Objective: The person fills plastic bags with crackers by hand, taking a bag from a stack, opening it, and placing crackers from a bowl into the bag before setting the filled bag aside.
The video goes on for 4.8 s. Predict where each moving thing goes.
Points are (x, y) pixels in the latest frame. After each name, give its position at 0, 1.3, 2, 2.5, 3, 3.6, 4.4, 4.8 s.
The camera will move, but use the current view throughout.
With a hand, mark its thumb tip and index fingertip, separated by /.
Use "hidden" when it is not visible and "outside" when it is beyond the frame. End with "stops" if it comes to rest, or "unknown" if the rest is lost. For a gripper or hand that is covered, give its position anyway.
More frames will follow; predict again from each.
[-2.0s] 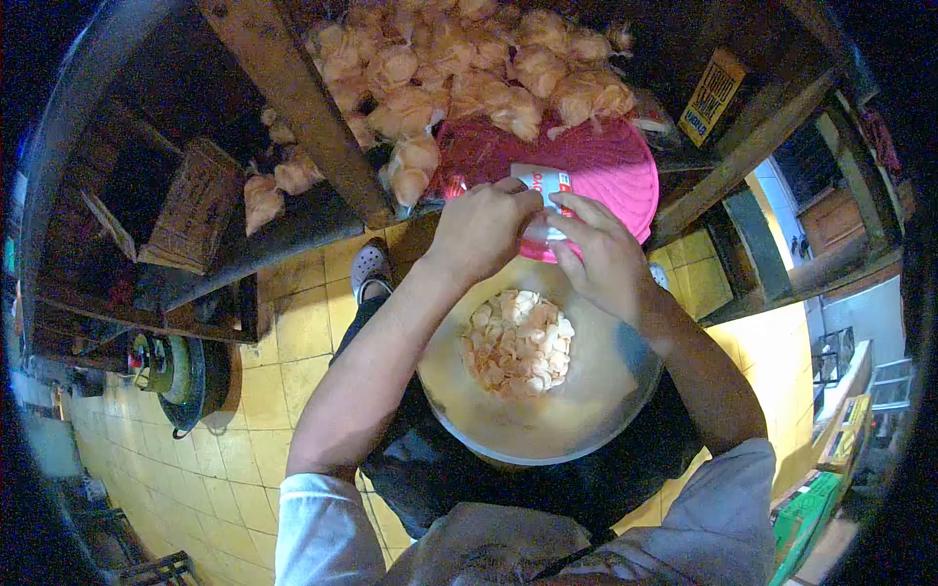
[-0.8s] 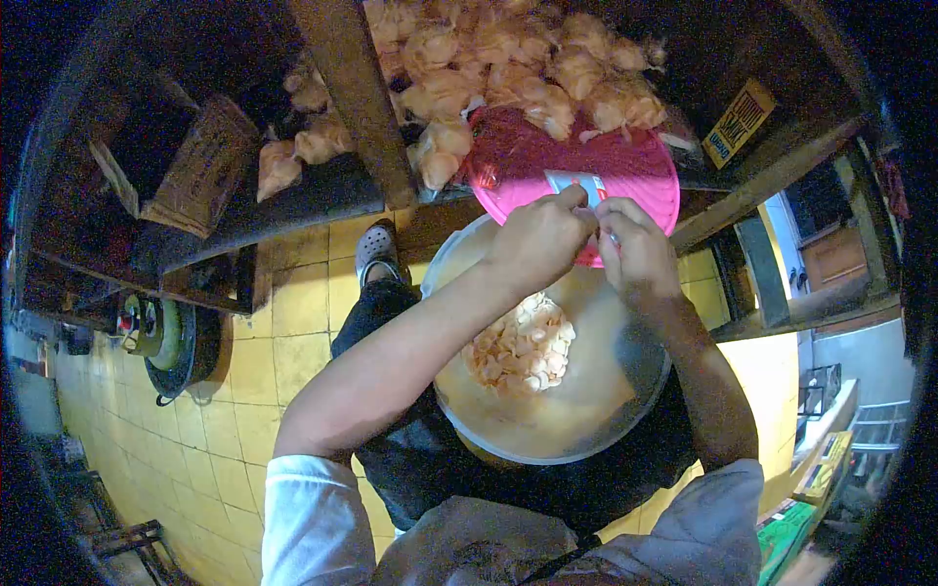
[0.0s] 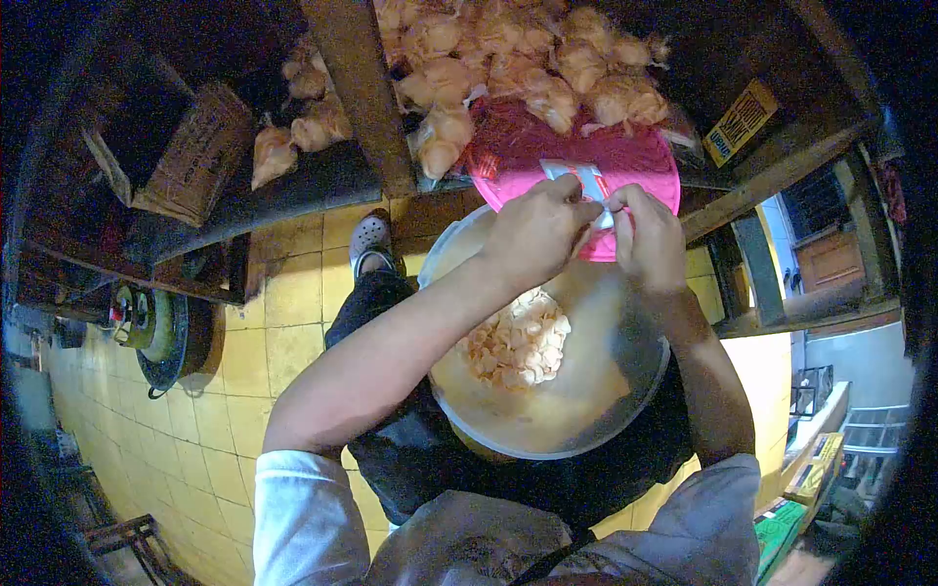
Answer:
BOYO pack of plastic bags: (583, 190) (591, 196) (574, 161) (570, 167) stops
clear plastic bag: hidden (599, 222) (654, 210) (615, 209) (565, 234) (383, 217) (396, 264) (401, 238)
left hand: (579, 232)/(587, 217) (574, 220)/(578, 215) (555, 191)/(554, 172) (597, 244)/(575, 230) (526, 231)/(524, 201) (470, 186)/(460, 159) (487, 213)/(494, 212) (499, 228)/(505, 209)
right hand: (620, 210)/(617, 203) (623, 213)/(610, 198) (728, 198)/(730, 189) (654, 205)/(674, 171) (586, 243)/(612, 185) (532, 323)/(531, 313) (525, 372)/(523, 362) (537, 368)/(527, 357)

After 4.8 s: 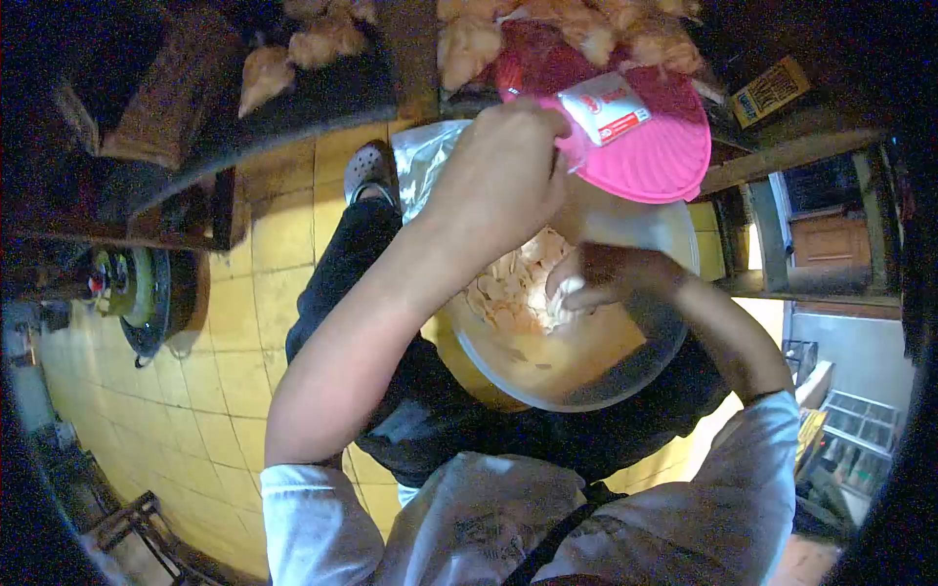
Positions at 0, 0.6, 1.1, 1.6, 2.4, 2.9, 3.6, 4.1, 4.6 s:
clear plastic bag: (437, 158) (601, 210) (618, 234) (600, 228) (564, 193) (431, 249) (555, 187) (607, 239) (586, 265)
handful of crackers: (561, 297) (638, 213) (635, 218) (621, 216) hidden hidden hidden hidden hidden
handful of crackers: hidden hidden hidden hidden hidden hidden (579, 256) (629, 208) (592, 205)
left hand: (557, 154)/(562, 135) (632, 226)/(636, 162) (647, 254)/(658, 195) (617, 225)/(628, 194) (522, 161)/(546, 141) (523, 181)/(515, 172) (530, 165)/(541, 139) (631, 250)/(631, 187) (620, 218)/(606, 204)
right hand: (568, 312)/(554, 299) (642, 197)/(623, 187) (629, 200)/(632, 169) (634, 216)/(612, 162) (586, 231)/(603, 236) (534, 262)/(538, 257) (586, 271)/(567, 257) (620, 209)/(611, 177) (606, 234)/(599, 213)

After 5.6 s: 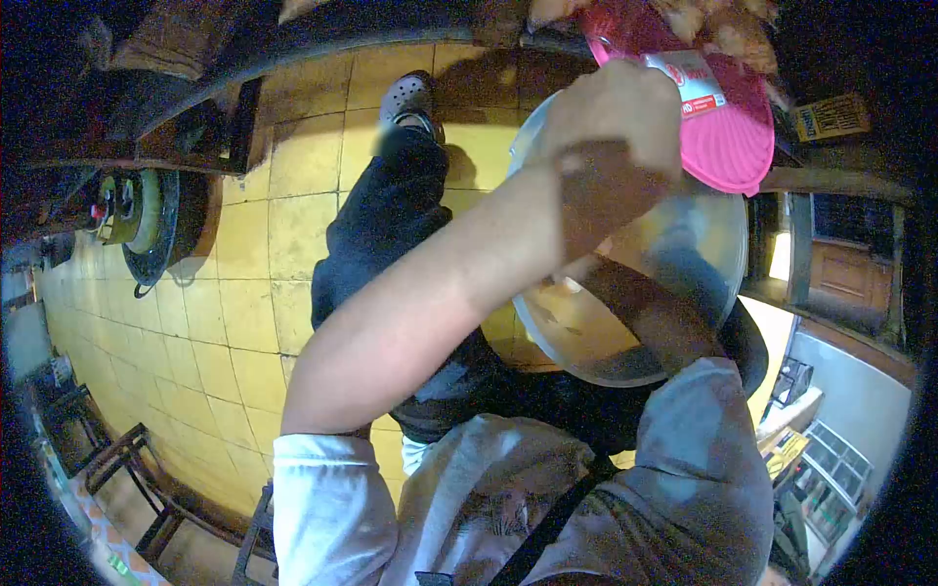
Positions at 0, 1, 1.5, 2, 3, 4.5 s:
clear plastic bag: hidden (674, 224) (664, 205) (665, 156) (710, 192) (803, 189)
round white cracker: hidden (697, 159) (704, 150) (760, 253) hidden hidden
left hand: (664, 117)/(650, 109) (718, 182)/(698, 139) (686, 161)/(692, 125) (663, 102)/(671, 85) (682, 138)/(695, 116) (744, 208)/(704, 154)
right hand: (549, 238)/(552, 229) (700, 193)/(691, 132) (707, 174)/(707, 166) (768, 256)/(772, 230) (735, 184)/(732, 144) (828, 169)/(799, 155)

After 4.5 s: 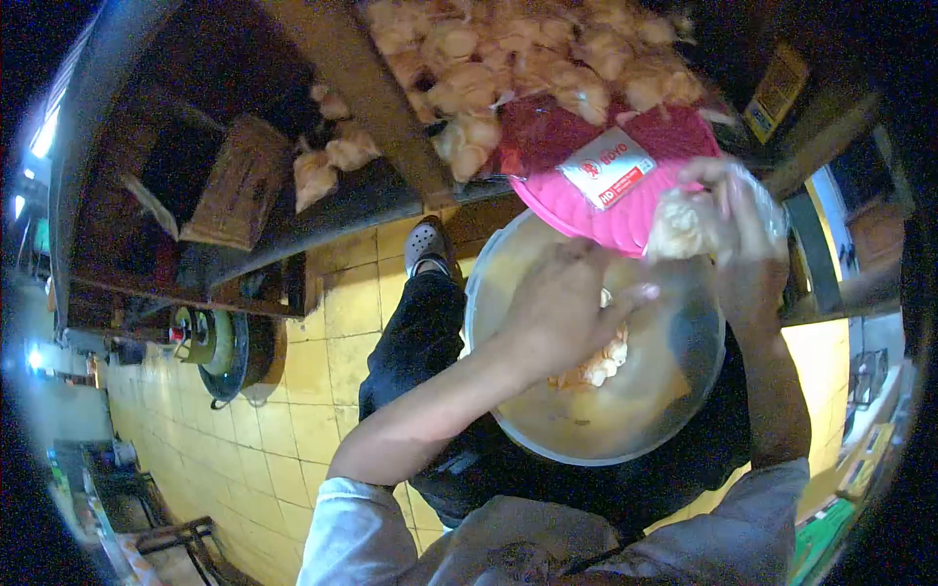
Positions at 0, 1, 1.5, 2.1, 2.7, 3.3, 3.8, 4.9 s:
clear plastic bag: (696, 223) (567, 147) (651, 303) (665, 275) (637, 331) (642, 271) (638, 288) (654, 288)
left hand: (645, 274)/(606, 240) (624, 179)/(643, 211) (626, 259)/(609, 253) (658, 256)/(648, 236) (634, 265)/(644, 248) (639, 251)/(643, 236) (634, 282)/(631, 262) (643, 262)/(646, 243)
right hand: (713, 182)/(683, 189) (706, 200)/(684, 208) (643, 238)/(649, 244) (670, 222)/(662, 210) (660, 271)/(660, 262) (664, 235)/(660, 211) (652, 277)/(650, 259) (678, 233)/(668, 246)

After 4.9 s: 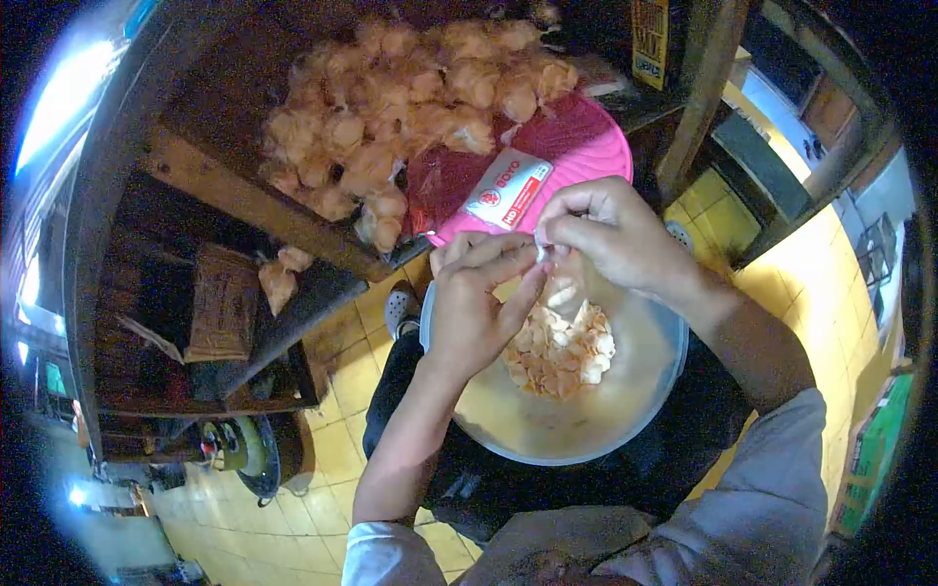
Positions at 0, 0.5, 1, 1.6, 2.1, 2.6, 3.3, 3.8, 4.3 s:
BOYO pack of plastic bags: (509, 188) (509, 188) (514, 190) (527, 195) (524, 191) (511, 195) (504, 196) (502, 200) (499, 204)
clear plastic bag: (563, 286) (394, 38) (380, 61) hidden hidden hidden hidden hidden hidden
clear plastic bag: hidden hidden hidden hidden hidden (507, 221) (534, 186) (496, 210) (483, 249)
left hand: (534, 269)/(532, 250) (396, 174)/(398, 141) (467, 216)/(480, 198) (510, 229)/(522, 209) (519, 223)/(514, 210) (489, 221)/(489, 206) (470, 203)/(467, 180) (502, 244)/(479, 221) (454, 246)/(445, 246)
right hand: (548, 231)/(544, 247) (582, 173)/(601, 184) (533, 219)/(527, 198) (548, 199)/(532, 193) (546, 214)/(540, 206) (531, 237)/(530, 216) (585, 139)/(584, 138) (548, 195)/(561, 191) (533, 243)/(521, 218)

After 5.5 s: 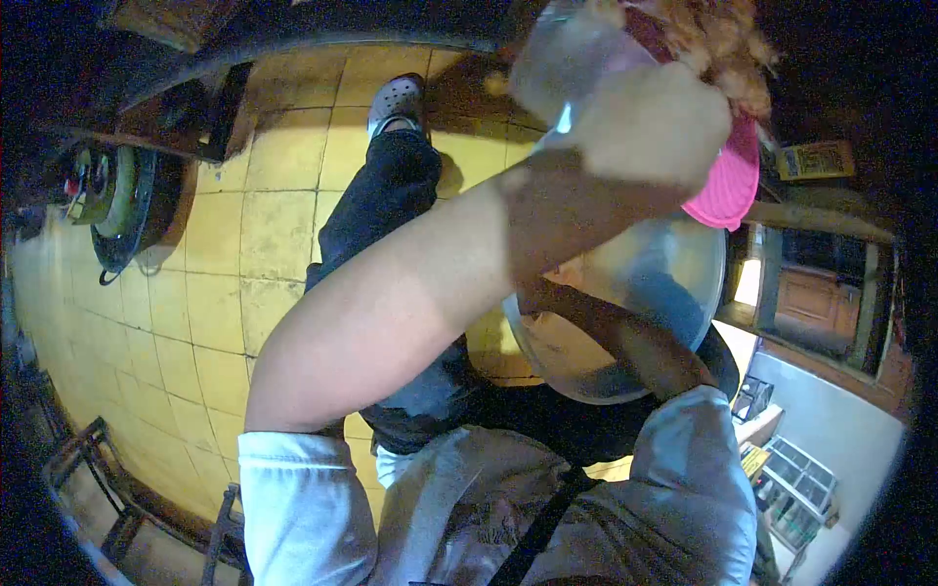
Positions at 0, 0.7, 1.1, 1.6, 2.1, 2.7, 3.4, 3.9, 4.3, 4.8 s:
clear plastic bag: (572, 70) (680, 204) (612, 182) (665, 280) (665, 230) (642, 237) hidden hidden (599, 223) (657, 245)
handful of crackers: hidden (715, 223) (708, 244) (714, 236) (697, 222) (687, 210) hidden hidden hidden hidden
handful of crackers: hidden hidden hidden hidden hidden hidden hidden hidden (591, 271) (712, 229)
left hand: (689, 141)/(685, 131) (689, 178)/(687, 166) (711, 217)/(711, 204) (714, 246)/(718, 209) (679, 215)/(693, 185) (667, 185)/(667, 168) (660, 138)/(662, 133) (671, 145)/(659, 140) (671, 149)/(668, 138) (697, 233)/(696, 160)
right hand: (557, 282)/(558, 274) (715, 225)/(689, 207) (696, 236)/(687, 213) (726, 201)/(694, 204) (697, 237)/(674, 199) (686, 217)/(679, 223) (530, 296)/(517, 272) (601, 265)/(600, 253) (586, 281)/(580, 259) (723, 217)/(693, 185)

